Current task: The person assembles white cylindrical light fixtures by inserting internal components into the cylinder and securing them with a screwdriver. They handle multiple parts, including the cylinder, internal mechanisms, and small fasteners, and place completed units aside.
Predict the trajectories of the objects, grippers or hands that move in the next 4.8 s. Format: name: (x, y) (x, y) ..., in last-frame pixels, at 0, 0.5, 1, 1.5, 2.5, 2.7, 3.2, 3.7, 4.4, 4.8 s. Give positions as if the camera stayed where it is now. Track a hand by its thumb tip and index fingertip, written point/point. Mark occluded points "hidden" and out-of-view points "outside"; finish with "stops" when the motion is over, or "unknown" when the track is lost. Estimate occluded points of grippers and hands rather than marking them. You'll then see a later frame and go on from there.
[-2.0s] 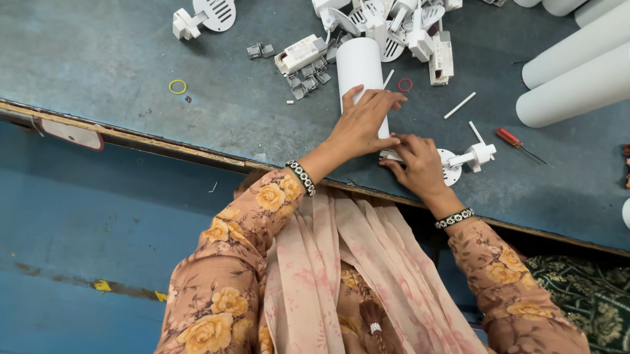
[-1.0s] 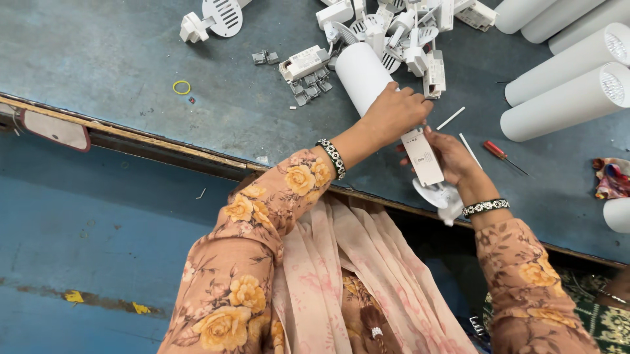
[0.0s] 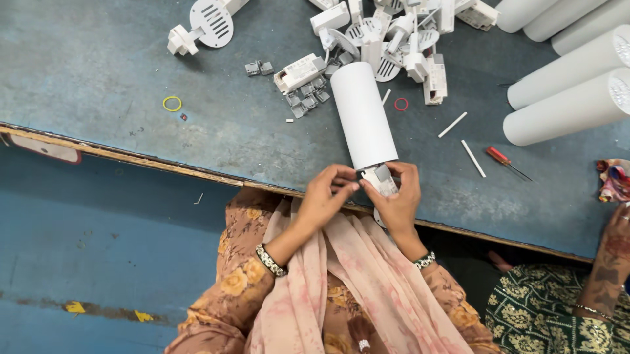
white cylindrical lamp housing: (363, 115) (363, 115) (363, 115) (363, 115) (363, 115) (363, 115) (363, 115) (363, 115) (386, 121) (412, 126)
white driver and track mount assembly: (382, 189) (393, 183) (401, 192) (396, 196) (384, 201) (383, 204) (382, 200) (378, 204) (448, 170) (446, 122)
left hand: (358, 181)/(355, 169) (370, 193)/(365, 176) (393, 177)/(399, 172) (387, 173)/(398, 172) (380, 172)/(381, 171) (380, 169)/(385, 169) (362, 169)/(380, 171) (361, 201)/(365, 183) (399, 158)/(436, 113) (443, 133)/(408, 74)
right hand: (363, 181)/(387, 165) (378, 176)/(400, 164) (401, 185)/(409, 169) (397, 174)/(402, 168) (387, 168)/(383, 172) (392, 166)/(383, 166) (371, 213)/(390, 193) (372, 204)/(370, 200) (432, 149)/(453, 125) (393, 90)/(409, 43)

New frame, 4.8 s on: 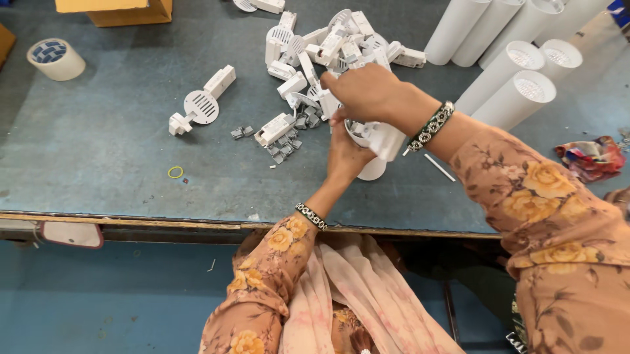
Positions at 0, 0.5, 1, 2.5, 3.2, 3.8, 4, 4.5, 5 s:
white cylindrical lamp housing: (367, 148) (353, 149) (346, 142) (453, 75) (475, 64) outside outside (430, 48) (430, 48)
white driver and track mount assembly: (376, 133) (356, 136) (351, 111) (497, 43) (497, 43) outside outside (518, 24) (518, 24)
white cylindrical lamp housing: (510, 106) (510, 106) (510, 106) (510, 106) (510, 106) (510, 106) (510, 106) (510, 106) (537, 187)
left hand: (387, 145)/(350, 110) (362, 147)/(334, 116) (365, 137)/(332, 100) (436, 109)/(421, 92) (410, 156)/(408, 156) (408, 169)/(407, 169) (406, 172)/(405, 171) (413, 162)/(410, 163) (424, 179)/(428, 181)
right hand: (337, 122)/(339, 89) (429, 132)/(426, 125) (394, 195)/(395, 193) (396, 191)/(399, 191) (434, 89)/(487, 90) (404, 19)/(430, 16) (398, 15)/(427, 6) (402, 61)/(407, 54) (519, 177)/(558, 179)

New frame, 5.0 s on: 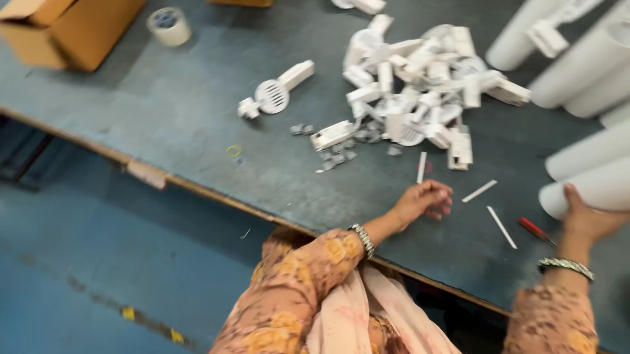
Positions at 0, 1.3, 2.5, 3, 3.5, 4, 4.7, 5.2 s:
white cylindrical lamp housing: (591, 192) (350, 210) (361, 215) (311, 226) (294, 236) (299, 229) (297, 236) (294, 238)
left hand: (442, 193)/(447, 193) (322, 225)/(307, 210) (361, 247)/(370, 196) (311, 243)/(330, 249) (313, 266)/(309, 248) (343, 241)/(337, 236) (343, 245)/(335, 243) (339, 243)/(334, 242)
right hand: (565, 183)/(619, 184) (422, 211)/(424, 205) (407, 231)/(408, 229) (367, 232)/(369, 227) (345, 239)/(345, 237) (361, 227)/(358, 221) (355, 228)/(353, 223) (365, 216)/(366, 215)

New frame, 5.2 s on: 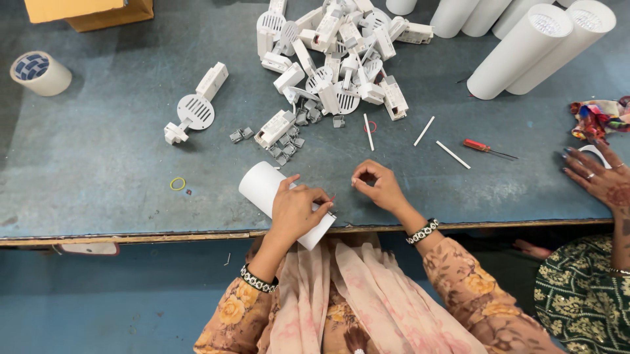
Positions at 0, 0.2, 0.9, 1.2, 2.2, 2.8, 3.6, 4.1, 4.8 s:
white driver and track mount assembly: (394, 97) (394, 97) (394, 97) (393, 90) (474, 66) (364, 174) (366, 182) stops
red-handled screwdriver: (485, 148) (485, 148) (485, 148) (485, 148) (485, 148) (485, 148) (485, 148) (472, 117) (369, 204)
left hand: (331, 204)/(326, 204) (330, 202)/(326, 202) (329, 205)/(325, 203) (328, 200)/(323, 200) (335, 200)/(329, 196) (334, 198)/(328, 195) (334, 194)/(335, 188) (330, 191)/(327, 186) (339, 190)/(338, 186)
right hand: (354, 180)/(355, 180) (354, 177)/(349, 177) (337, 190)/(335, 192) (388, 107)/(408, 85) (496, 78)/(487, 64) (379, 186)/(375, 165) (445, 155)/(446, 148) (475, 114)/(473, 102) (365, 202)/(358, 184)

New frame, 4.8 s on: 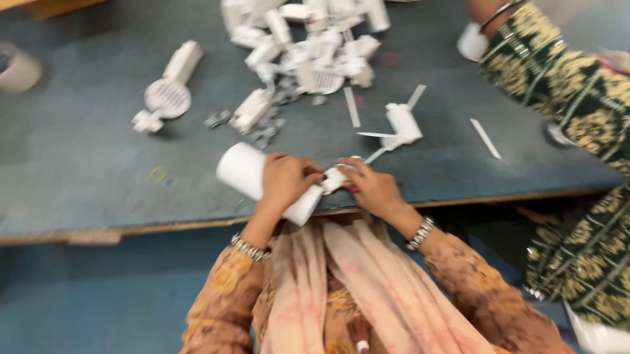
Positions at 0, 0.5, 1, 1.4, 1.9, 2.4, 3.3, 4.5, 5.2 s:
white cylindrical lamp housing: (269, 183) (269, 181) (268, 182) (269, 183) (270, 181) (271, 180) (269, 182) (257, 173) (256, 177)
white driver and track mount assembly: (345, 172) (326, 184) (326, 184) (326, 184) (326, 184) (326, 184) (326, 184) (357, 175) (358, 179)
red-handled screwdriver: (352, 188) (370, 159) (340, 172) (340, 172) (334, 173) (326, 179) (331, 180) (371, 190) (371, 189)
left hand: (319, 176)/(318, 172) (314, 177)/(315, 174) (316, 189)/(314, 187) (316, 190)/(313, 188) (315, 188)/(313, 190) (316, 188)/(313, 190) (314, 191)/(309, 189) (303, 187)/(297, 181) (296, 190)/(292, 190)
right hand: (348, 187)/(340, 168) (389, 129)/(367, 155) (360, 145)/(358, 167) (353, 148)/(351, 170) (347, 154)/(345, 176) (337, 161)/(341, 179) (345, 159)/(344, 180) (330, 196)/(335, 162) (330, 206)/(337, 168)

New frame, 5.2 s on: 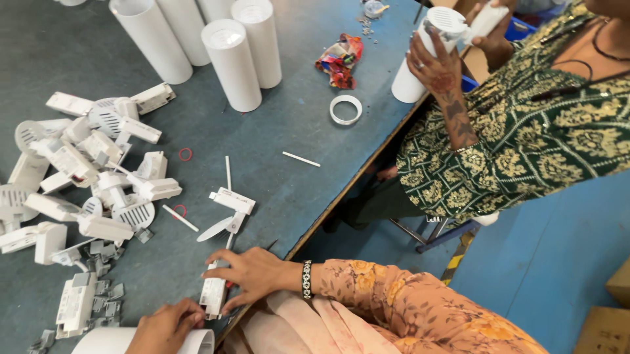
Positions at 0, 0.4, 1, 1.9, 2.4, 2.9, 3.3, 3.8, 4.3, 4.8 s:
white cylindrical lamp housing: (143, 344) (138, 353) outside (163, 342) (158, 346) (157, 346) (159, 344) (163, 340) stops
white driver and track mount assembly: (216, 283) (215, 283) (214, 257) (225, 277) (221, 276) (230, 277) (233, 275) stops
red-handled screwdriver: (232, 282) (232, 284) (199, 284) (224, 267) (236, 276) (246, 280) (249, 278) (251, 278) (258, 249) (225, 263)
left hand: (198, 316)/(195, 318) (182, 303)/(183, 302) (177, 294)/(179, 291) (207, 297)/(205, 290) (206, 299)/(204, 293) (200, 300)/(203, 295) (210, 296)/(205, 292) (211, 298)/(207, 298) stops
right hand: (227, 313)/(208, 276) (220, 304)/(205, 279) (187, 310)/(192, 296) (208, 287)/(214, 278) (227, 289)/(209, 279) (234, 289)/(218, 275) (232, 293)/(222, 275) (233, 290)/(224, 272) (263, 225)/(256, 253) (216, 245)/(228, 263)

